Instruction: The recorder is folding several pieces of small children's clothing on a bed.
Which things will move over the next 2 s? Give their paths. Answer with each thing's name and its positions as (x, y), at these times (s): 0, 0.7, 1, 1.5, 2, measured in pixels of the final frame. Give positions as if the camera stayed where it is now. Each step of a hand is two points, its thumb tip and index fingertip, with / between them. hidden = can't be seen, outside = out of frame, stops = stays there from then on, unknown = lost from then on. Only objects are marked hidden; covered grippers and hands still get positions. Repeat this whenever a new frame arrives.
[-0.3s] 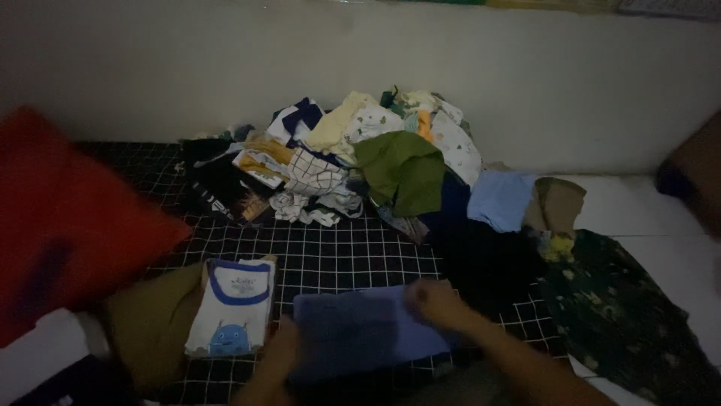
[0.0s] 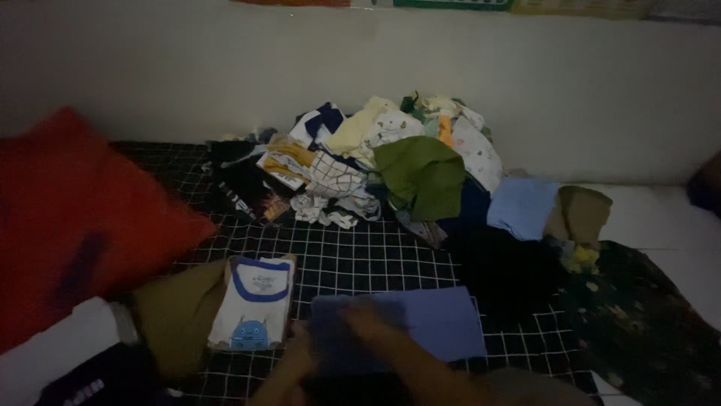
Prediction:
blue child's shirt with cartoon face: (397, 329) (435, 324) (426, 324) (337, 284) (251, 313)
left hand: (334, 332)/(323, 309) (423, 327)/(414, 307) (396, 315)/(385, 315) (308, 300)/(317, 293) (219, 333)/(224, 337)
right hand: (339, 317)/(341, 317) (454, 314)/(455, 320) (456, 310)/(468, 317) (357, 257)/(363, 246) (284, 260)/(290, 257)

